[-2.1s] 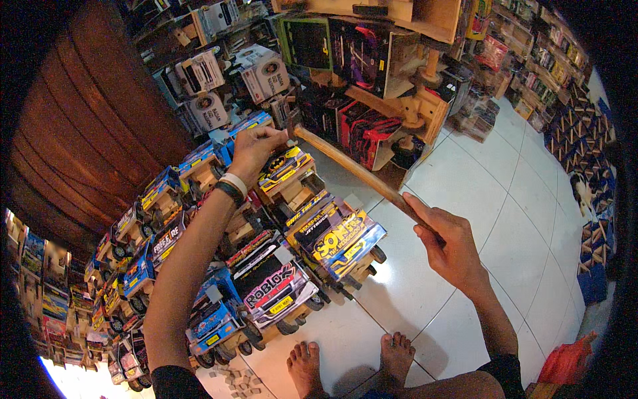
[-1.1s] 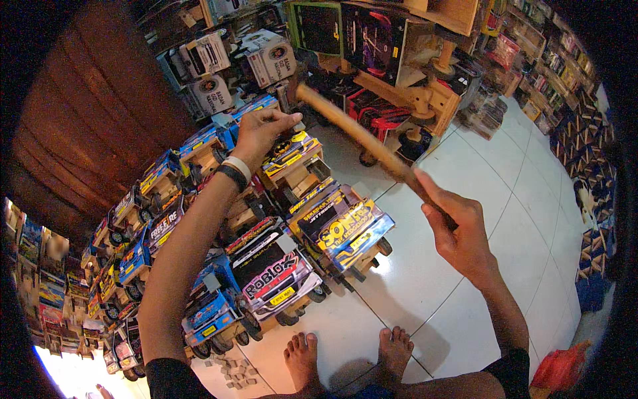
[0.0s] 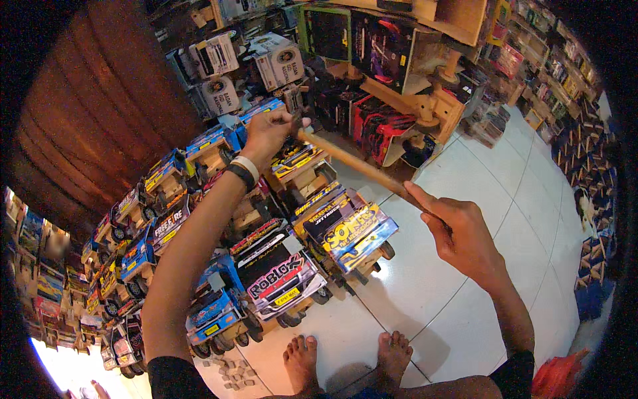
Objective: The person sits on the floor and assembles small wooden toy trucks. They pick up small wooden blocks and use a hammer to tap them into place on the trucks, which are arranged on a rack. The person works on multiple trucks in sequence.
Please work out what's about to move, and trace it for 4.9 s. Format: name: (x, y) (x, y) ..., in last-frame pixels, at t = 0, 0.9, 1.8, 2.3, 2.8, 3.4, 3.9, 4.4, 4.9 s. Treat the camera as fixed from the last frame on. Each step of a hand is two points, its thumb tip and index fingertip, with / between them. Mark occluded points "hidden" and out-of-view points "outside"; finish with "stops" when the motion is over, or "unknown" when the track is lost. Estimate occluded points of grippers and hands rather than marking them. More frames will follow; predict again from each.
wooden-handled hammer: (361, 167) (434, 137) (410, 125) (393, 125) (371, 158) (337, 188) (299, 209) (290, 202) (290, 189)
small grey wooden block: hidden hidden (229, 387) (167, 373) (200, 175) (246, 161) stops
left hand: (307, 120)/(301, 126) (209, 261)/(206, 243) (233, 388)/(227, 381) (169, 374)/(160, 361) (197, 173)/(210, 172) (244, 159)/(248, 156) stops
right hand: (430, 215)/(413, 178) (468, 215)/(471, 180) (442, 223)/(444, 198) (420, 232)/(421, 210) (412, 262)/(413, 240) (394, 273)/(395, 246) (370, 279)/(354, 236) (365, 273)/(344, 229) (366, 262)/(347, 217)

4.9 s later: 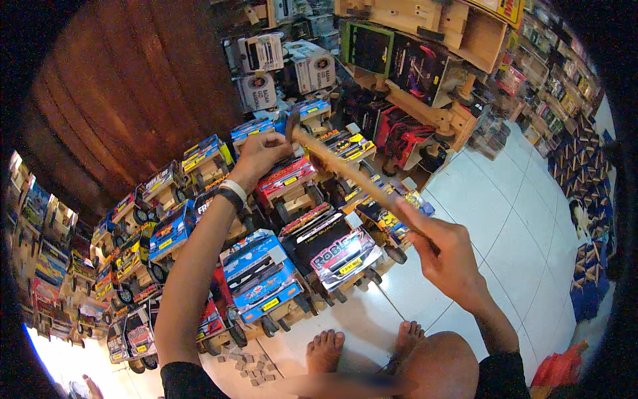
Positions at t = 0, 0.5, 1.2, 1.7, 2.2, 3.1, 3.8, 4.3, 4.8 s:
wooden-handled hammer: (351, 174) (346, 189) (351, 188) (390, 160) (379, 156) (365, 178) (326, 194) (296, 207) (284, 214)
small grey wooden block: hidden hidden hidden hidden (253, 384) (271, 381) (235, 174) (234, 174) hidden
left hand: (291, 147)/(293, 149) (294, 147)/(292, 151) (291, 145)/(293, 149) (228, 357)/(234, 339) (264, 385)/(252, 377) (266, 382)/(266, 377) (230, 172)/(231, 172) (228, 175)/(227, 177) (222, 176)/(222, 178)
right hand: (411, 237)/(401, 197) (407, 241)/(395, 203) (414, 236)/(396, 200) (442, 231)/(439, 194) (431, 241)/(427, 199) (418, 255)/(413, 216) (390, 259)/(380, 221) (364, 260)/(348, 224) (353, 258)/(330, 225)

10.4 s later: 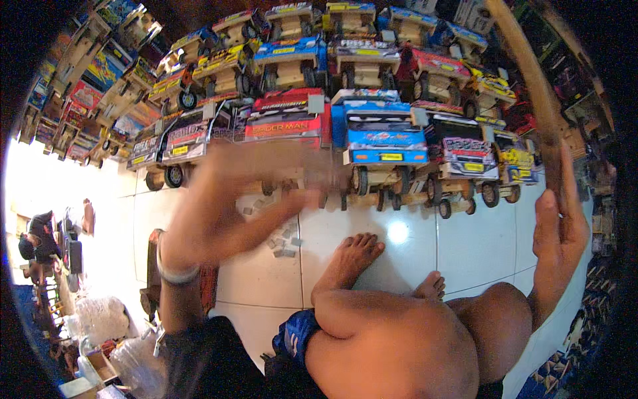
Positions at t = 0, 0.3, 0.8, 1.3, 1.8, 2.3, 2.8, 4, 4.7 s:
wooden-handled hammer: (538, 90) (510, 96) (527, 95) (474, 55) (415, 59) (374, 55) (370, 58) (360, 59) (362, 60)
small grey wooden block: hidden (271, 247) (261, 243) (270, 75) (309, 33) hidden hidden hidden hidden
left hand: (299, 197)/(309, 184) (281, 255)/(277, 245) (258, 241)/(263, 237) (254, 80)/(260, 71) (304, 32)/(307, 30) (297, 36)/(302, 38) (300, 33)/(304, 35) (302, 34)/(306, 35) (305, 33)/(310, 35)
right hand: (545, 190)/(553, 151) (524, 172)/(534, 124) (541, 189)/(547, 145) (516, 170)/(515, 127) (470, 151)/(470, 103) (432, 132)/(424, 80) (428, 127)/(416, 78) (425, 129)/(411, 87) (429, 127)/(413, 84)

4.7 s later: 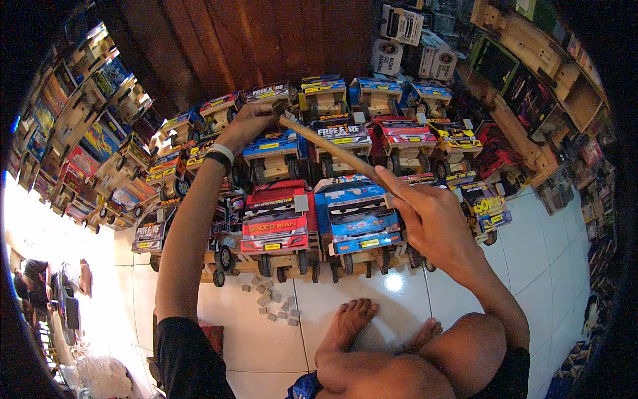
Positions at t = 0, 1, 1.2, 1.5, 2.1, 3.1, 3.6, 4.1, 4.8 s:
wooden-handled hammer: (337, 153) (338, 151) (334, 139) (362, 131) (432, 131) (460, 139) (417, 125) (345, 81) (312, 60)
small grey wooden block: hidden hidden hidden hidden hidden hidden (266, 313) (219, 326) (176, 161)
left hand: (284, 119)/(289, 119) (285, 119)/(289, 117) (283, 117)/(288, 117) (290, 119)/(289, 111) (284, 163)/(299, 112) (262, 348)/(255, 343) (272, 320)/(262, 308) (220, 323)/(221, 320) (172, 156)/(176, 156)
right hand: (401, 204)/(383, 169) (400, 200)/(381, 159) (402, 205)/(383, 161) (421, 195)/(408, 152) (483, 216)/(478, 173) (491, 215)/(485, 187) (450, 203)/(447, 171) (396, 191)/(395, 155) (376, 145)/(368, 132)

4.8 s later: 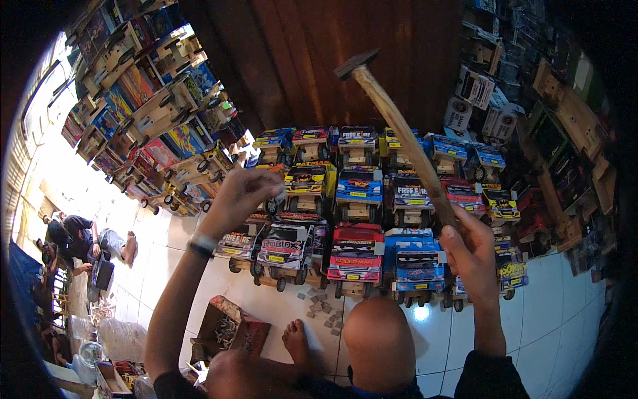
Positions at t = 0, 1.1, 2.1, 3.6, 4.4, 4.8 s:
wooden-handled hammer: (411, 145) (351, 217) (343, 210) (343, 212) (347, 208) (376, 210)
small grey wooden block: (280, 192) (326, 169) stops
left hand: (278, 188)/(279, 186) (323, 168)/(324, 168) (323, 166)/(326, 165) (326, 168)/(331, 169) (327, 167)/(331, 167) (319, 204)/(330, 164)
right hand: (444, 227)/(438, 208) (371, 279)/(377, 252) (368, 272)/(367, 239) (372, 272)/(366, 241) (380, 268)/(375, 238) (392, 273)/(397, 245)

